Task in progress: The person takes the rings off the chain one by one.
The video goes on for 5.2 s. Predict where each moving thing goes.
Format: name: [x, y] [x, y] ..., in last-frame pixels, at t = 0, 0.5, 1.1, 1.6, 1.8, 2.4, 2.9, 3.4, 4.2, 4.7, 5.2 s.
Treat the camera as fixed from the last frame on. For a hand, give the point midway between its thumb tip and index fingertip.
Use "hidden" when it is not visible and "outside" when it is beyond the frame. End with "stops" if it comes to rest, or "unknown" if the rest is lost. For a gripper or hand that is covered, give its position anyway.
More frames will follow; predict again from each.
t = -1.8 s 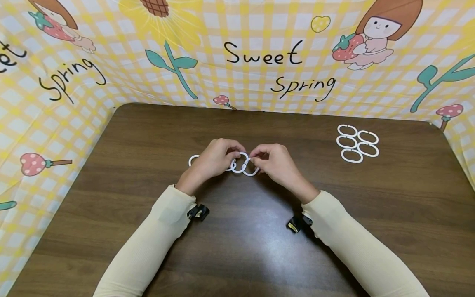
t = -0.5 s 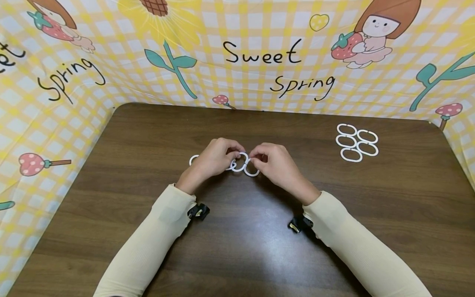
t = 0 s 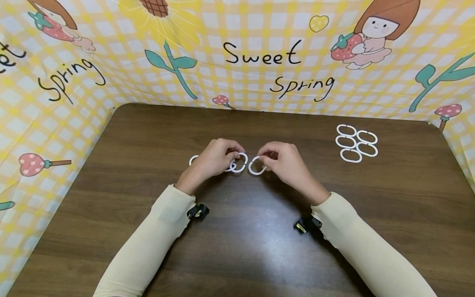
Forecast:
white plastic ring: [258, 166] [278, 155] [329, 143] [361, 142] [372, 141] [389, 143] [389, 146] stops
right hand: [251, 157] [273, 151] [326, 139] [359, 136] [367, 136] [385, 140] [384, 143] [384, 144] [380, 138] [346, 136] [303, 145]

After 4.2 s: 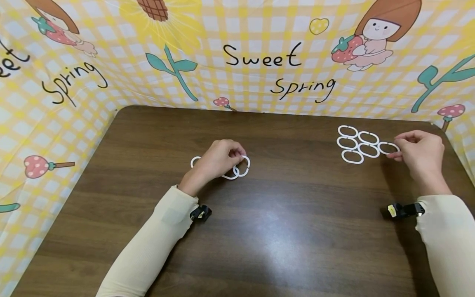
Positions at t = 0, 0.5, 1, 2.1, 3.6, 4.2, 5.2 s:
white plastic ring: [242, 166] [245, 164] [244, 165] [245, 168] [247, 166] [251, 166] [256, 164]
white plastic ring: [230, 172] [232, 170] [233, 170] [232, 171] [232, 170] [235, 169] [239, 169]
chain of white plastic rings: [221, 167] [223, 167] [224, 167] [224, 168] [225, 167] [231, 170] [233, 170]
right hand: [382, 139] [347, 138] [304, 147] [268, 160] [243, 163] [245, 161] [250, 158]

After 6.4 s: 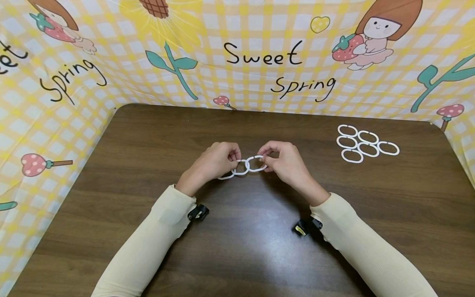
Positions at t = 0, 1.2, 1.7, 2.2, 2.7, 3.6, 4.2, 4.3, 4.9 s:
white plastic ring: [256, 163] [251, 164] [250, 165] [250, 165] [250, 164] [277, 157] [331, 151] [343, 151] [377, 160]
right hand: [251, 157] [246, 158] [245, 158] [244, 157] [244, 157] [273, 151] [329, 146] [342, 147] [372, 156]

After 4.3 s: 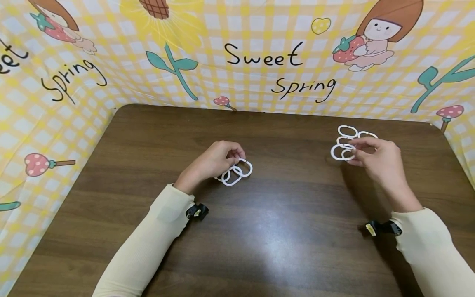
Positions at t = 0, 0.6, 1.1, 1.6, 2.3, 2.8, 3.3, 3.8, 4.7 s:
white plastic ring: [344, 152] [377, 161] [375, 164] stops
right hand: [342, 148] [372, 157] [373, 160] [373, 161] [341, 149] [303, 151] [270, 157] [249, 163] [244, 163]

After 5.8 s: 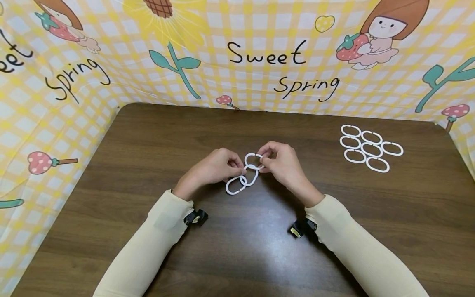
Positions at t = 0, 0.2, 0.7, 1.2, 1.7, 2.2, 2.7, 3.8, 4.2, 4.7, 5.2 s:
white plastic ring: [255, 161] [255, 161] [257, 162] [259, 162] [261, 162] [260, 162] [258, 162] [257, 166] [257, 167] [261, 166] [274, 161]
chain of white plastic rings: [242, 180] [242, 180] [239, 175] [238, 173] [238, 171] [238, 170] [239, 168] [242, 168] stops
left hand: [236, 173] [236, 173] [235, 166] [234, 164] [233, 163] [235, 161] [236, 159] stops
right hand: [251, 157] [252, 157] [254, 157] [254, 157] [256, 156] [256, 156] [253, 156] [251, 157] [250, 158] [253, 157] [270, 154]

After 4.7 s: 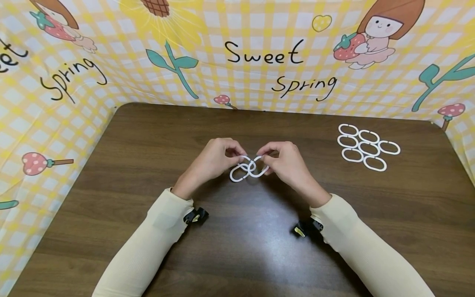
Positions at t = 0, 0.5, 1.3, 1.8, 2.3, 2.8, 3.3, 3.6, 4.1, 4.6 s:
white plastic ring: [259, 166] [272, 160] [340, 152] [382, 156] [401, 161] [399, 163] stops
right hand: [251, 156] [269, 153] [336, 148] [378, 151] [398, 157] [398, 160] [391, 152] [365, 143] [318, 142] [280, 152]

